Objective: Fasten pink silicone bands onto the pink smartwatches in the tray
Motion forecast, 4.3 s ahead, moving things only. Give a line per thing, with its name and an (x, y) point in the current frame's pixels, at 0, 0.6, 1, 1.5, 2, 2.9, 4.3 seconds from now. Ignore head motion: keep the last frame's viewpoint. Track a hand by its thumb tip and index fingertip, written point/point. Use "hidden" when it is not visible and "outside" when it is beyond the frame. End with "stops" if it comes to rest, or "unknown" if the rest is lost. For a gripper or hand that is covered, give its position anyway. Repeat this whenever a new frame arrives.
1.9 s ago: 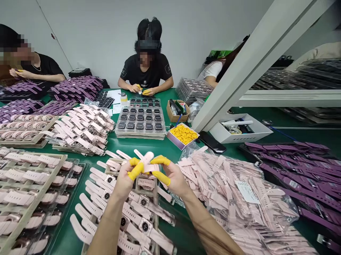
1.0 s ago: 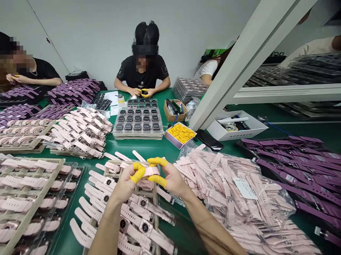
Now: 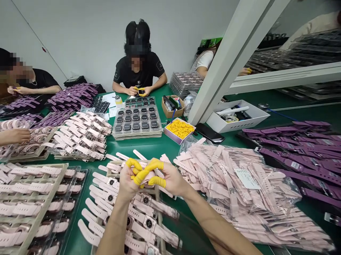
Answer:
pink smartwatch with band: (148, 176) (150, 175) (151, 175) (152, 177) (153, 173) (134, 179) (129, 184)
pink smartwatch with band: (111, 182) (111, 182) (111, 182) (111, 182) (111, 182) hidden (117, 172)
left hand: (148, 173)/(138, 170) (148, 170)/(138, 168) (146, 173)/(142, 170) (153, 177)/(137, 173) (146, 173)/(144, 170) (133, 173)/(137, 173) (75, 189)/(84, 186)
right hand: (152, 182)/(145, 172) (151, 182)/(148, 173) (156, 177)/(150, 170) (150, 182)/(148, 175) (157, 178)/(150, 170) (159, 166)/(155, 151) (155, 169)/(149, 161)

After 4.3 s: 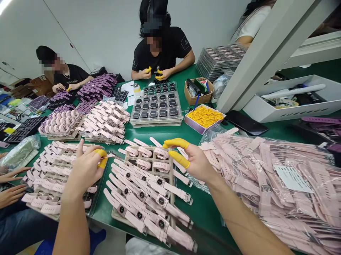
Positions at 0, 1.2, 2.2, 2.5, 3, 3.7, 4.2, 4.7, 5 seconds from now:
pink smartwatch with band: (133, 153) (159, 152) (165, 150) (164, 152) (153, 155) (146, 153) (145, 153) (162, 152) (157, 156)
left hand: (100, 163)/(106, 161) (146, 137)/(146, 137) (158, 155)/(163, 145) (159, 156)/(164, 150) (148, 149)/(155, 142) (128, 142)/(137, 141) (133, 145)/(142, 141) (161, 158)/(159, 143) (152, 155)/(152, 143)
right hand: (169, 152)/(164, 145) (177, 159)/(175, 149) (163, 149)/(163, 145) (161, 150)/(160, 148) (157, 160)/(154, 154) (157, 161)/(153, 154) (156, 163)/(151, 160) (167, 151)/(168, 149) (162, 160)/(158, 154)

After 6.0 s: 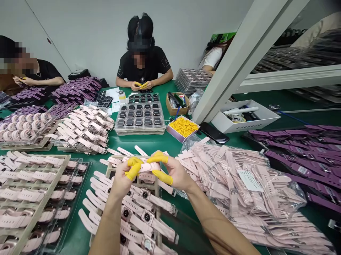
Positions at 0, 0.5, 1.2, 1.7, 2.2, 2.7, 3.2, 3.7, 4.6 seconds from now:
pink smartwatch with band: (148, 167) (148, 166) (149, 172) (151, 172) (147, 172) (133, 166) (108, 172) (111, 177) (111, 177)
pink smartwatch with band: (145, 195) (145, 195) (145, 195) (145, 195) (145, 195) (145, 195) (145, 195) (165, 185) (154, 162)
left hand: (141, 164)/(138, 175) (141, 165)/(141, 174) (141, 169)/(143, 167) (145, 172)/(137, 168) (141, 171)/(138, 166) (127, 166)/(129, 159) (108, 169)/(109, 168) (110, 174)/(111, 174) (148, 165)/(153, 151)
right hand: (151, 172)/(146, 163) (151, 172)/(149, 159) (155, 176)/(150, 167) (150, 183)/(147, 171) (148, 180)/(147, 169) (150, 175)/(148, 163) (162, 204)/(170, 201) (185, 199)/(172, 188) (157, 160)/(154, 152)

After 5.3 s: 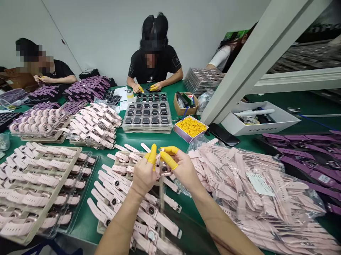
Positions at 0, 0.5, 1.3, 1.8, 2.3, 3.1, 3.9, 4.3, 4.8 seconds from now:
pink smartwatch with band: (161, 162) (157, 161) (139, 161) (139, 162) (138, 164) (137, 163) (156, 158) (148, 161) (148, 161)
left hand: (152, 163)/(158, 146) (160, 168)/(157, 146) (121, 149)/(129, 147) (117, 151)/(125, 147) (116, 152)/(122, 148) (123, 153)/(130, 149) (153, 163)/(152, 149) (142, 159)/(139, 147) (135, 157)/(142, 165)

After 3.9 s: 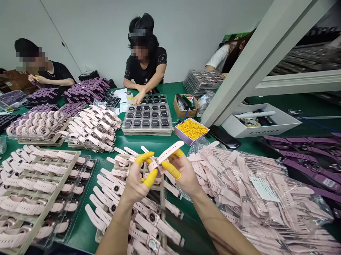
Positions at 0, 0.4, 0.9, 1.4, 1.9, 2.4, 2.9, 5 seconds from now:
pink smartwatch with band: (157, 164) (149, 166) (149, 167) (157, 170) (159, 171) (160, 174) (160, 174) (151, 196)
left hand: (154, 168)/(153, 154) (142, 164)/(139, 152) (135, 163)/(142, 171) (155, 168)/(152, 174) (156, 167)/(153, 175) (158, 174)/(151, 168) (159, 172)/(150, 166) (105, 197)/(106, 198)
right hand: (164, 162)/(162, 156) (160, 173)/(152, 164) (156, 172)/(153, 164) (157, 176)/(152, 165) (157, 176)/(153, 165) (164, 180)/(156, 170) (158, 182)/(154, 172) (156, 189)/(156, 199)

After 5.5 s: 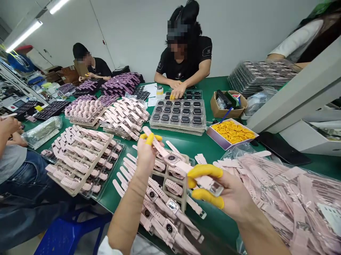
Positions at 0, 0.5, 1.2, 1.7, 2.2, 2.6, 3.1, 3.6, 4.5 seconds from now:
pink smartwatch with band: (172, 159) (188, 157) (188, 157) (180, 156) (168, 156) (167, 156) (168, 157) (167, 153) (182, 158)
left hand: (155, 132)/(152, 136) (178, 160)/(187, 149) (179, 161)/(187, 145) (175, 153)/(181, 147) (150, 141)/(154, 139) (149, 140)/(152, 140) (153, 142)/(156, 141) (155, 145)/(159, 137) (177, 155)/(177, 144)
right hand: (192, 193)/(190, 177) (193, 155)/(184, 148) (183, 155)/(185, 153) (177, 161)/(176, 156) (175, 168)/(173, 160) (175, 166)/(174, 159) (174, 166)/(175, 159) (177, 165)/(172, 162) (187, 164)/(179, 159)

